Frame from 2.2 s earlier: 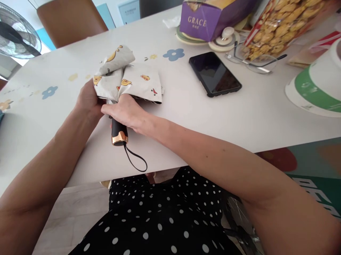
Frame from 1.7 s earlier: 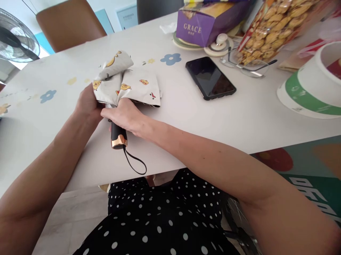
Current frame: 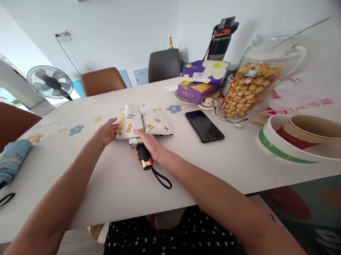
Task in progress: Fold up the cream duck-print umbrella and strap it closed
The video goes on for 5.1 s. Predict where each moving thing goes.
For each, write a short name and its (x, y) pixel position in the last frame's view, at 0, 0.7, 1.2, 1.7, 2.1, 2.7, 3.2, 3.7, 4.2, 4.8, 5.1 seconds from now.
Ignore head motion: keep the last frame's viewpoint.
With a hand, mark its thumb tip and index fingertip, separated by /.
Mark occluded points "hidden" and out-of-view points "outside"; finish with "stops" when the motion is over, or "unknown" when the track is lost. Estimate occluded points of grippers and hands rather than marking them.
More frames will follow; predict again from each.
cream duck-print folding umbrella: (141, 127) (139, 130) (144, 124) (144, 121) (142, 121) (133, 127) (148, 124) (152, 125) (153, 129) (147, 125) (144, 125)
left hand: (118, 120)/(119, 123) (117, 113)/(116, 116) (123, 111)/(124, 116) (122, 112)/(119, 108) (135, 101)/(138, 105) (118, 90)/(131, 97) (144, 111)/(145, 113) (141, 112)/(133, 103) (165, 123)/(173, 126) (105, 127)/(110, 125) (109, 139)/(115, 136)
right hand: (133, 131)/(136, 139) (134, 135)/(139, 142) (141, 125)/(146, 135) (139, 127)/(145, 136) (134, 129)/(140, 140) (124, 132)/(122, 139) (134, 135)/(138, 135) (138, 135)/(140, 136) (138, 136)/(140, 137) (136, 136)/(139, 136) (138, 127)/(140, 134)

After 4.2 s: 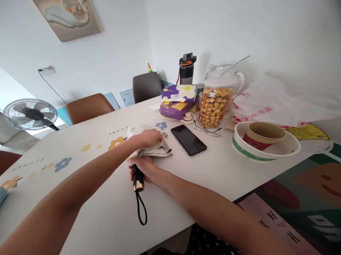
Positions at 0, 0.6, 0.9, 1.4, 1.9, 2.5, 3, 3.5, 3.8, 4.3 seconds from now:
cream duck-print folding umbrella: (143, 150) (136, 147) (134, 148) (134, 150) (134, 147) (128, 151) (133, 155) (133, 152) (137, 152) (133, 152)
left hand: (153, 142)/(161, 144) (95, 158)/(99, 154) (100, 169)/(105, 164) (97, 158)/(101, 154) (128, 128)/(131, 129) (113, 126)/(122, 127) (150, 141)/(159, 137) (153, 137)/(157, 136) (118, 136)/(121, 131) (94, 165)/(96, 162)
right hand: (129, 161)/(131, 161) (127, 161)/(130, 161) (128, 153)/(131, 159) (129, 162)/(133, 163) (127, 165)/(131, 165) (116, 172)/(121, 170) (122, 169)/(126, 169) (124, 173)/(125, 170) (122, 170)/(127, 169) (120, 168)/(127, 167)

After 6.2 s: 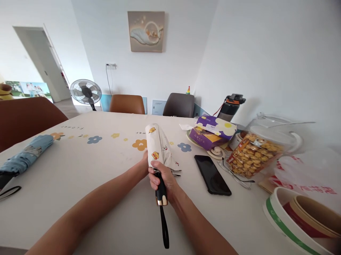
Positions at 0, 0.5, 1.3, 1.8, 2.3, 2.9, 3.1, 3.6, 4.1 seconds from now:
cream duck-print folding umbrella: (157, 154) (148, 159) (162, 161) (161, 163) (162, 159) (159, 154) (158, 154) (160, 158) (155, 157)
right hand: (151, 161)/(153, 171) (141, 171)/(141, 183) (150, 163)/(152, 168) (149, 164)/(151, 168) (147, 167)/(149, 170) (155, 157)/(155, 165) (153, 160)/(155, 167) (146, 169)/(151, 174) (144, 170)/(148, 177)

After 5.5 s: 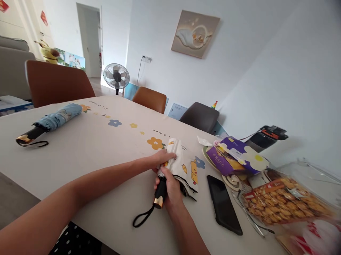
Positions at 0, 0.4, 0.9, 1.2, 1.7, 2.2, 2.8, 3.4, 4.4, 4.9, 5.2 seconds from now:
cream duck-print folding umbrella: (173, 166) (174, 167) (173, 163) (174, 164) (176, 166) (173, 160) (174, 163) (167, 162) (170, 166) (173, 166) (172, 163)
left hand: (175, 156)/(171, 154) (188, 183)/(189, 179) (190, 181)/(194, 183) unknown

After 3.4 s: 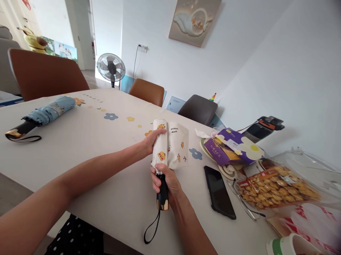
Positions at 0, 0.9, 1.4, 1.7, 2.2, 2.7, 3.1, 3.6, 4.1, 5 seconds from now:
cream duck-print folding umbrella: (165, 154) (168, 158) (171, 158) (170, 155) (171, 153) (170, 153) (171, 153) (170, 155) (170, 155) (171, 160)
left hand: (167, 131)/(169, 135) (172, 150)/(168, 150) (174, 151)/(173, 138) (191, 175)/(199, 175) (199, 156)/(198, 158) (141, 139)/(138, 139) (132, 148)/(132, 148) (171, 156)/(172, 147) (175, 138)/(173, 140) (180, 151)/(180, 144)
right hand: (156, 163)/(154, 170) (156, 159)/(154, 161) (159, 160)/(160, 164) unknown

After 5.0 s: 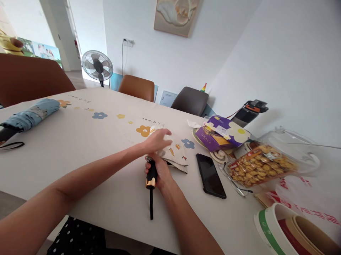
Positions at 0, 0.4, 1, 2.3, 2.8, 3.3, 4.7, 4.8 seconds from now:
cream duck-print folding umbrella: (161, 150) (160, 146) (160, 147) (161, 145) (161, 144) (169, 144) (166, 149) (166, 150)
left hand: (170, 141)/(170, 134) (180, 161)/(181, 163) (182, 136)/(186, 137) (136, 130)/(135, 131) (150, 132)/(148, 133) (164, 131)/(162, 131) (173, 153)/(178, 148) (178, 160)/(183, 156)

